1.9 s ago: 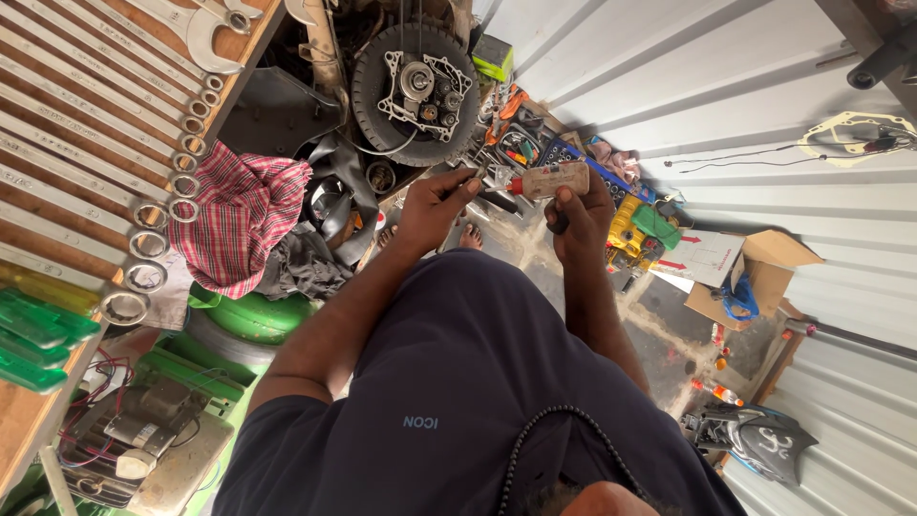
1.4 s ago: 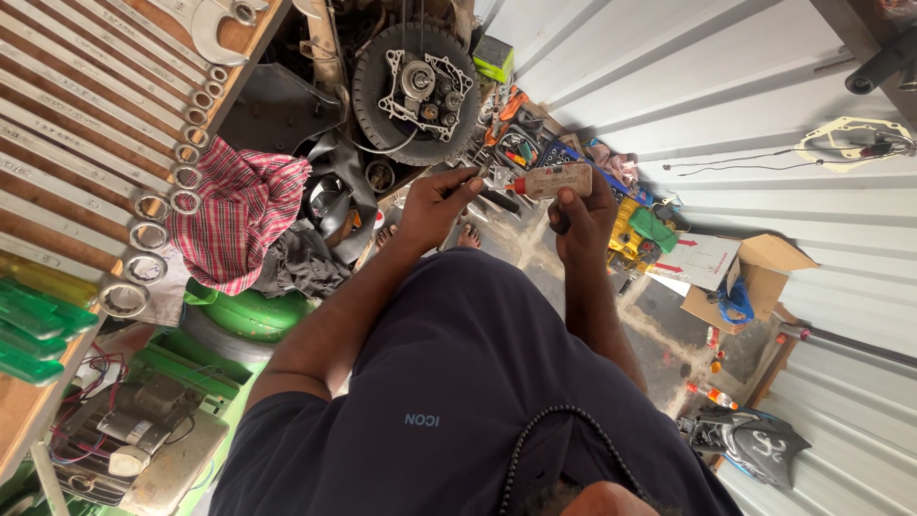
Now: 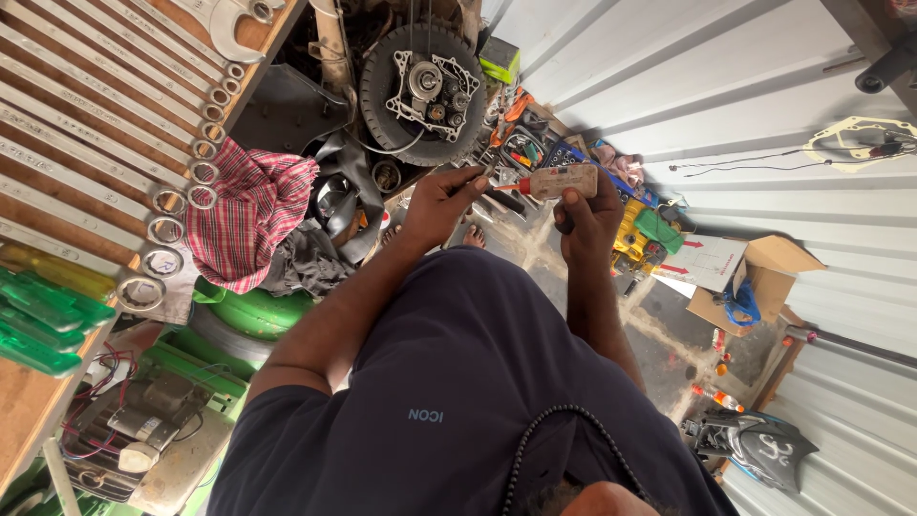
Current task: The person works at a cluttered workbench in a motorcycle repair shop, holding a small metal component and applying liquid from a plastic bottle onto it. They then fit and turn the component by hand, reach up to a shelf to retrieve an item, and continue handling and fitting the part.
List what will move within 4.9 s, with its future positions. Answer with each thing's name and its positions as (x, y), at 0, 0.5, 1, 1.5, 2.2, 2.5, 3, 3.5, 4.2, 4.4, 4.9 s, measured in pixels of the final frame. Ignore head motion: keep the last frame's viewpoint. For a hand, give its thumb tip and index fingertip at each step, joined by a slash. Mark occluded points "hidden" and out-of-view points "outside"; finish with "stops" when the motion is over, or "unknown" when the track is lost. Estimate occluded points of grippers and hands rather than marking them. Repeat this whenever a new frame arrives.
plastic squeeze bottle with red nozzle: (560, 181) (558, 182) (560, 185) (566, 185) (564, 184) (572, 187) (571, 190) (571, 191) (584, 197) stops
short black cylindrical sleeve: (565, 222) (564, 224) (565, 225) (570, 225) (568, 224) (574, 227) (574, 229) (573, 229) (585, 234) stops
right hand: (570, 190)/(578, 167) (567, 190)/(576, 167) (569, 192)/(578, 169) (574, 194)/(583, 173) (572, 191)/(580, 168) (582, 194)/(590, 176) (580, 197)/(589, 174) (580, 197)/(587, 178) (593, 203)/(600, 185) (586, 199)/(593, 179) (585, 203)/(596, 179)

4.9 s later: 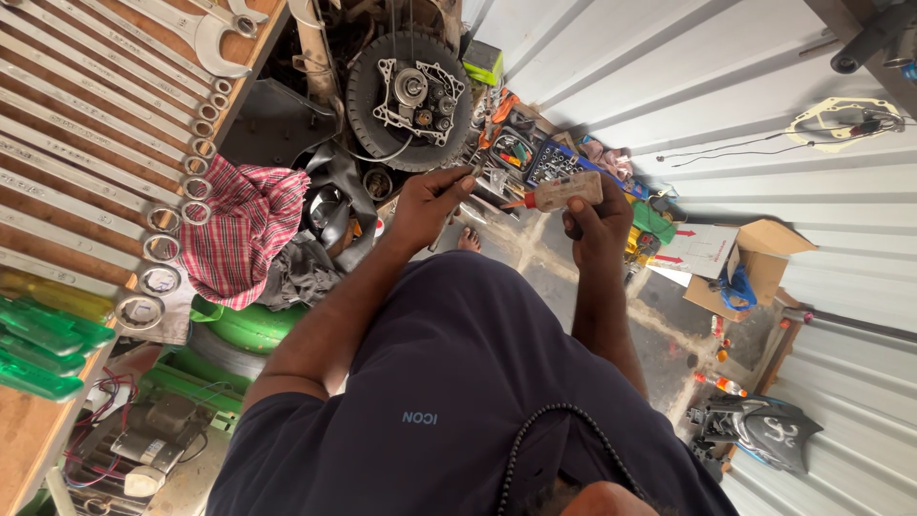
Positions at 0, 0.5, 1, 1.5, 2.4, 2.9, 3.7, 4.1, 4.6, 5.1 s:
plastic squeeze bottle with red nozzle: (566, 192) (566, 193) (561, 191) (582, 199) (582, 201) (584, 198) (578, 198) stops
right hand: (574, 198)/(583, 174) (574, 199)/(584, 177) (567, 199)/(579, 172) (588, 207)/(598, 184) (588, 209)/(598, 187) (589, 205)/(599, 184) (585, 205)/(596, 182) stops

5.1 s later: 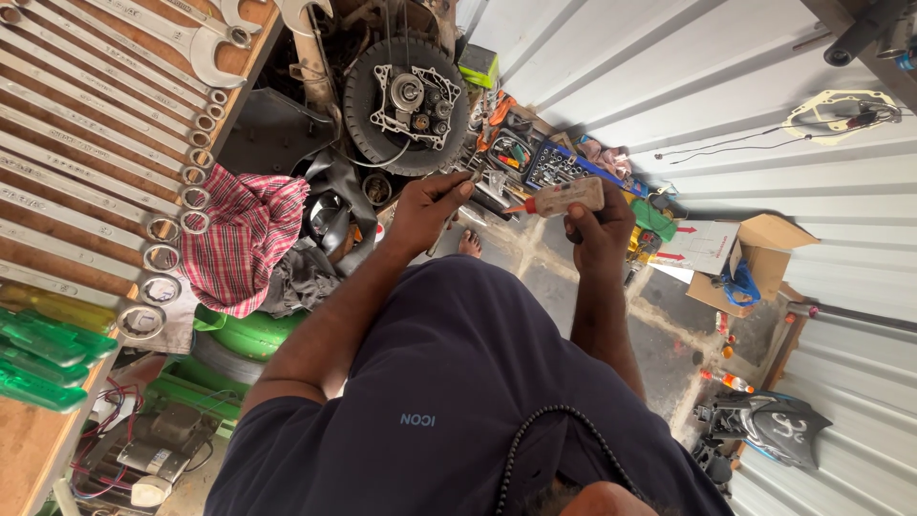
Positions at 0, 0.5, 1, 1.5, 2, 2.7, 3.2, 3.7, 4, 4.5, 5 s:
plastic squeeze bottle with red nozzle: (566, 198) (567, 196) (566, 194) (563, 193) (554, 200) (556, 195) (553, 198) (548, 197) (555, 192) (554, 192) (546, 197)
right hand: (576, 204)/(583, 183) (572, 203)/(583, 180) (572, 202)/(584, 174) (568, 203)/(580, 179) (559, 207)/(570, 182) (563, 202)/(575, 176) (557, 208)/(570, 181) (553, 207)/(568, 178) (561, 200)/(574, 172) (558, 202)/(570, 176) (550, 207)/(564, 179)

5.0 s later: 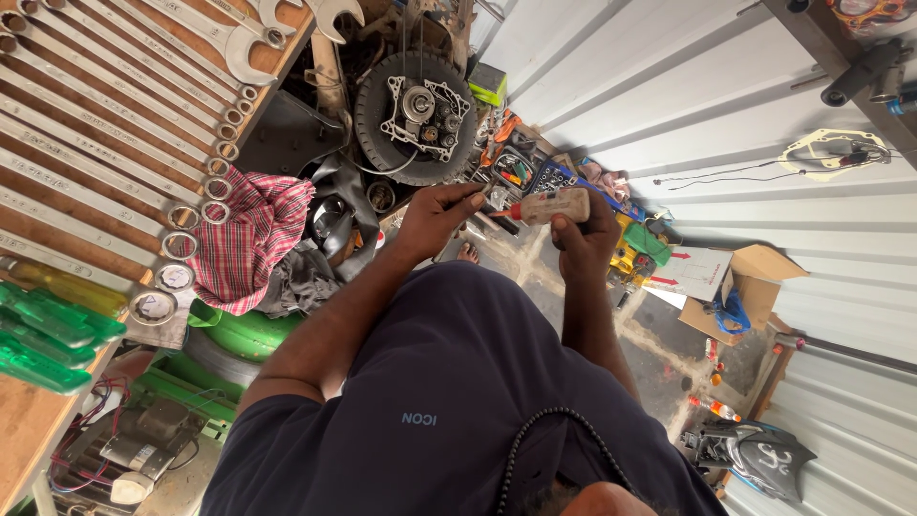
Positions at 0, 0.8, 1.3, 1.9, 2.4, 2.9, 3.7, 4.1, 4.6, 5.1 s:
plastic squeeze bottle with red nozzle: (552, 206) (556, 201) (552, 200) (552, 199) (569, 214) (558, 210) (579, 215) (579, 214) (590, 210) (575, 211)
short black cylindrical sleeve: (559, 241) (561, 239) (558, 236) (557, 234) (575, 246) (566, 243) (584, 247) (583, 246) (589, 244) (575, 246)
left hand: (480, 199)/(485, 187) (481, 201)/(486, 188) (479, 200)/(484, 188) (477, 198)/(481, 187) (474, 195)/(478, 186) (477, 194)/(483, 185) (470, 189)/(478, 180) (466, 184)/(475, 177) (475, 199)/(481, 185) (482, 213)/(489, 195)
right hand: (555, 217)/(570, 191) (561, 210)/(574, 189) (558, 208)/(572, 186) (558, 207)/(570, 185) (576, 223)/(587, 199) (562, 218)/(577, 194) (585, 221)/(598, 201) (584, 221)/(595, 202) (602, 217)/(602, 204) (595, 215)/(589, 203)

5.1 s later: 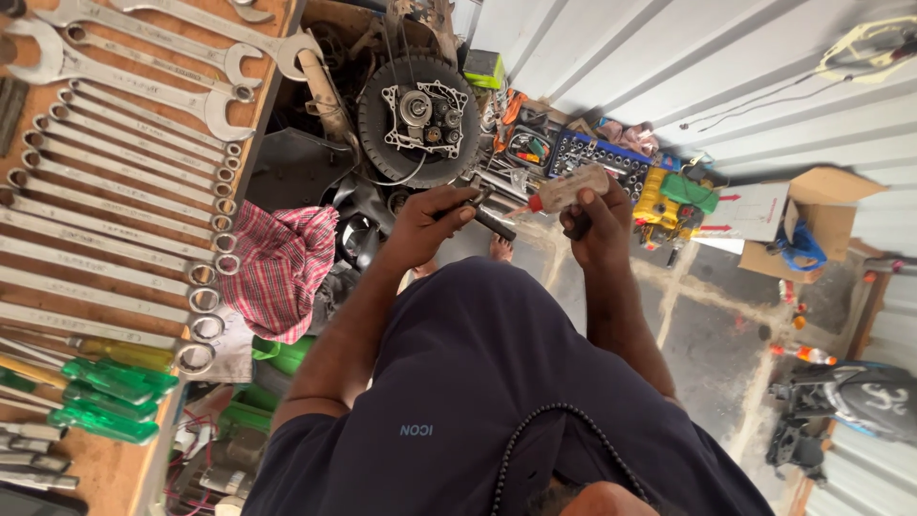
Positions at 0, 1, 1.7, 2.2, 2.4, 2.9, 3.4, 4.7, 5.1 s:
plastic squeeze bottle with red nozzle: (570, 189) (550, 186) (565, 191) (571, 173) (567, 170) (568, 127) outside hidden hidden
dark metal shaft with thin lever arm: (484, 218) (482, 224) (480, 220) (470, 199) (462, 192) (446, 193) (437, 187) (451, 195) (453, 181)
short black cylindrical sleeve: (577, 225) (563, 221) (574, 224) (571, 216) (566, 215) (561, 183) hidden (713, 52) (537, 157)
left hand: (471, 213)/(478, 192) (466, 212)/(475, 198) (464, 208)/(473, 192) (457, 189)/(461, 178) (445, 182)/(453, 172) (431, 185)/(438, 176) (416, 184)/(422, 176) (432, 191)/(437, 182) (435, 178)/(438, 165)
right hand: (591, 190)/(585, 177) (564, 186)/(561, 174) (577, 193)/(574, 183) (591, 169)/(579, 161) (596, 164)/(579, 157) (574, 141)/(564, 118) outside (748, 10)/(744, 17) (541, 139)/(537, 142)

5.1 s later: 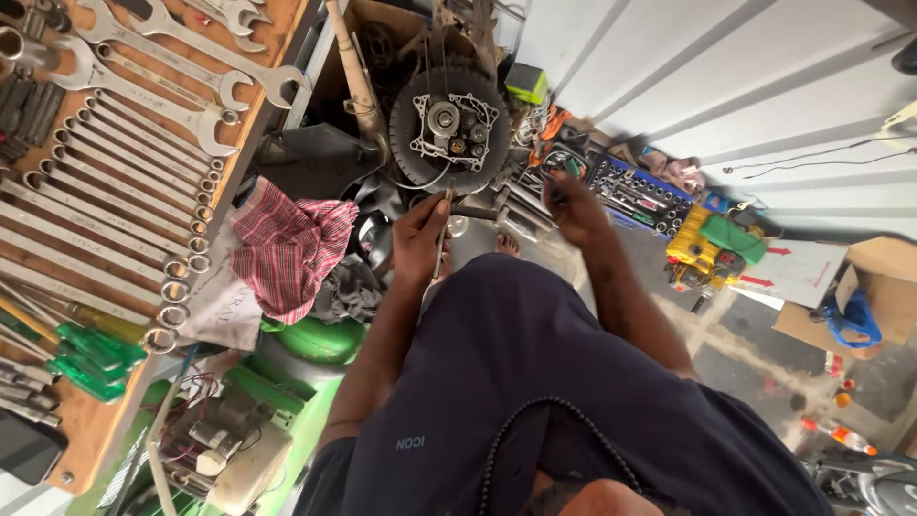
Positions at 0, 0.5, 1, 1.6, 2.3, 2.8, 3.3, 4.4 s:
dark metal shaft with thin lever arm: (463, 211) (441, 216) (444, 220) (449, 228) (452, 230) (436, 226) (477, 176) (468, 190)
short black cylindrical sleeve: (556, 193) (505, 216) (489, 224) (485, 236) (492, 241) (473, 232) (517, 181) (504, 186)
left hand: (445, 206)/(451, 194) (419, 214)/(427, 199) (421, 216)/(430, 202) (429, 224)/(440, 210) (430, 223)/(443, 211) (415, 218)/(427, 204) (449, 180)/(450, 155) (428, 193)/(434, 178)
right hand: (561, 177)/(558, 179) (502, 215)/(501, 200) (483, 241)/(482, 212) (493, 239)/(495, 231) (509, 249)/(509, 248) (490, 232)/(490, 222) (520, 192)/(524, 173) (516, 186)/(512, 182)

